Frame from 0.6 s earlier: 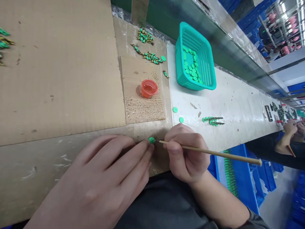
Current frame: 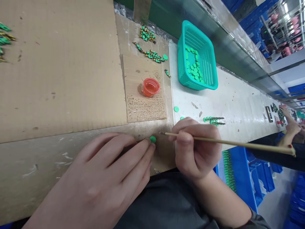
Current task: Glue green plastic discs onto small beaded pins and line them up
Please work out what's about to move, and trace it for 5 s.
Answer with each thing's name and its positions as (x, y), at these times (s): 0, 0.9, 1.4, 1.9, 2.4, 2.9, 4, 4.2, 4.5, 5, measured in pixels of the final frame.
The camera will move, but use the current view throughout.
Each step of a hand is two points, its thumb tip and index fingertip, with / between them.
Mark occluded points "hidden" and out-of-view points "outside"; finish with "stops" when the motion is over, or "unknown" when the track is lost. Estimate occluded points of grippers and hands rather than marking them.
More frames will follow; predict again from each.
thin wooden glue applicator stick: (226, 142) (194, 55) (196, 97) (214, 108) (206, 142) (201, 139) (194, 182) (196, 180) (200, 182) (198, 182)
green plastic disc: (153, 139) (151, 139) (151, 138) (151, 137) (152, 137) (152, 136) (155, 145) (150, 146) stops
left hand: (141, 170)/(156, 153) (140, 171)/(150, 158) (146, 166)/(152, 152) (146, 166)/(153, 151) (144, 168)/(155, 150) (144, 167)/(156, 150) (147, 160)/(160, 153) (109, 144)/(116, 136) unknown
right hand: (181, 136)/(177, 139) (162, 60)/(166, 81) (169, 99)/(168, 111) (177, 111)/(175, 121) (171, 138)/(172, 148) (168, 138)/(171, 147) (172, 159)/(163, 160) (179, 159)/(170, 163) (183, 159)/(173, 164) (181, 162)/(173, 168)

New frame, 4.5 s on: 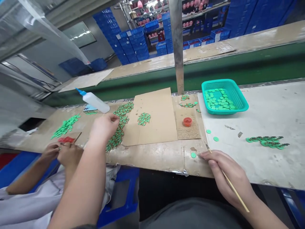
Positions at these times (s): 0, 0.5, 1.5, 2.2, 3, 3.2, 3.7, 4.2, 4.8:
thin wooden glue applicator stick: (227, 179) (225, 178) (221, 171) (223, 140) (219, 141) (218, 144) (211, 141) (196, 145) (214, 146)
green and gold beaded pin: hidden hidden (189, 156) (193, 148) (195, 150) stops
left hand: (125, 119)/(119, 118) (130, 115)/(127, 115) (195, 160)/(189, 158) (188, 149)/(190, 150) (193, 150)/(195, 151) (195, 152)/(195, 152) (193, 151)/(194, 151) (192, 151)/(193, 152) (196, 151)/(195, 154)
right hand: (210, 159)/(202, 160) (208, 160)/(202, 162) (190, 158)/(192, 167) (216, 143)/(223, 142) (208, 149)/(208, 156) (208, 151)/(206, 155) (197, 147)/(196, 155) (193, 148)/(191, 154) (198, 150)/(195, 156)

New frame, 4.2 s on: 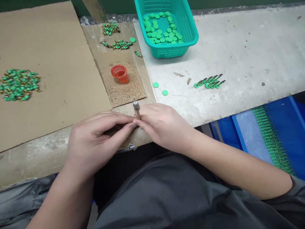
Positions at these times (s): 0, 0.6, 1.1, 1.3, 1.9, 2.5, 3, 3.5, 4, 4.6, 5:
thin wooden glue applicator stick: (137, 113) (160, 108) (153, 114) (148, 125) (188, 111) (192, 116) (260, 89) (215, 90) (208, 89) (228, 93) (261, 107)
green plastic disc: (140, 123) (140, 123) (135, 124) (133, 125) (126, 126) (136, 127) (182, 94) (181, 99) (182, 100) (181, 100) (195, 92)
green and gold beaded pin: (139, 122) (139, 122) (131, 122) (128, 122) (117, 121) (129, 119) (187, 90) (185, 96) (187, 97) (185, 98) (203, 86)
left hand: (133, 123)/(136, 124) (137, 122)/(137, 126) (136, 124)/(137, 126) (135, 125)/(138, 127) (122, 118)/(117, 121) (129, 114)/(125, 122) (188, 90)/(183, 94) (186, 97)/(181, 101) (184, 98)/(180, 102) (183, 97)/(181, 100) (204, 85)/(197, 90)
right hand: (133, 119)/(133, 127) (139, 120)/(138, 128) (136, 123)/(135, 130) (135, 124)/(136, 131) (159, 121)/(161, 131) (169, 126)/(168, 134) (242, 104)/(233, 105) (200, 97)/(200, 103) (192, 95)/(191, 103) (207, 93)/(206, 102) (235, 102)/(231, 110)

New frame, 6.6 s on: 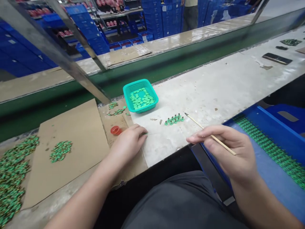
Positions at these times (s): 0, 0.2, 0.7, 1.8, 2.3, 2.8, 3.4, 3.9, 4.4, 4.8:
thin wooden glue applicator stick: (210, 134) (190, 137) (147, 142) (112, 120) (113, 119) (119, 135) (125, 155) (126, 154) (105, 123) (108, 118)
green plastic disc: hidden hidden (124, 158) (128, 160) (128, 160) (132, 158) (131, 158) (131, 158) (129, 158) (134, 158)
left hand: (144, 134)/(145, 135) (140, 144)/(142, 146) (120, 160)/(126, 155) (122, 178)/(131, 171) (122, 177)/(131, 170) (127, 181)/(132, 169) (128, 182)/(131, 166) (129, 182)/(131, 165) (128, 179)/(130, 165) (132, 182)/(135, 169)
right hand: (204, 135)/(199, 135) (191, 132)/(184, 137) (139, 139)/(144, 144) (104, 128)/(111, 132) (105, 128)/(112, 132) (111, 143)/(113, 146) (117, 159)/(118, 163) (118, 158)/(118, 163) (103, 133)/(109, 139) (102, 129)/(110, 133)

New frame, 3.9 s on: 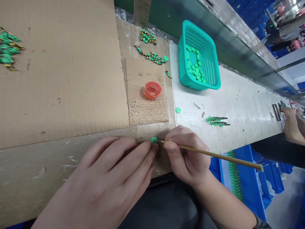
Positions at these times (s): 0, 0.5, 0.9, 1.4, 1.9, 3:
thin wooden glue applicator stick: (210, 154) (260, 77) (191, 60) (189, 60) (245, 110) (210, 148)
left hand: (146, 175)/(157, 152) (147, 172)/(156, 152) (144, 173)/(152, 157) (143, 173)/(151, 158) (146, 172)/(154, 154) (146, 171)/(157, 151)
right hand: (167, 145)/(167, 153) (185, 89)/(185, 108) (156, 70)/(166, 91) (156, 70)/(170, 92) (184, 110)/(180, 120) (169, 144)/(169, 153)

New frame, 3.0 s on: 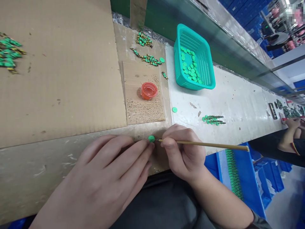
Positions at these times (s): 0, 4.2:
thin wooden glue applicator stick: (203, 144) (256, 214)
right hand: (164, 142)/(164, 150) (210, 204)/(207, 185)

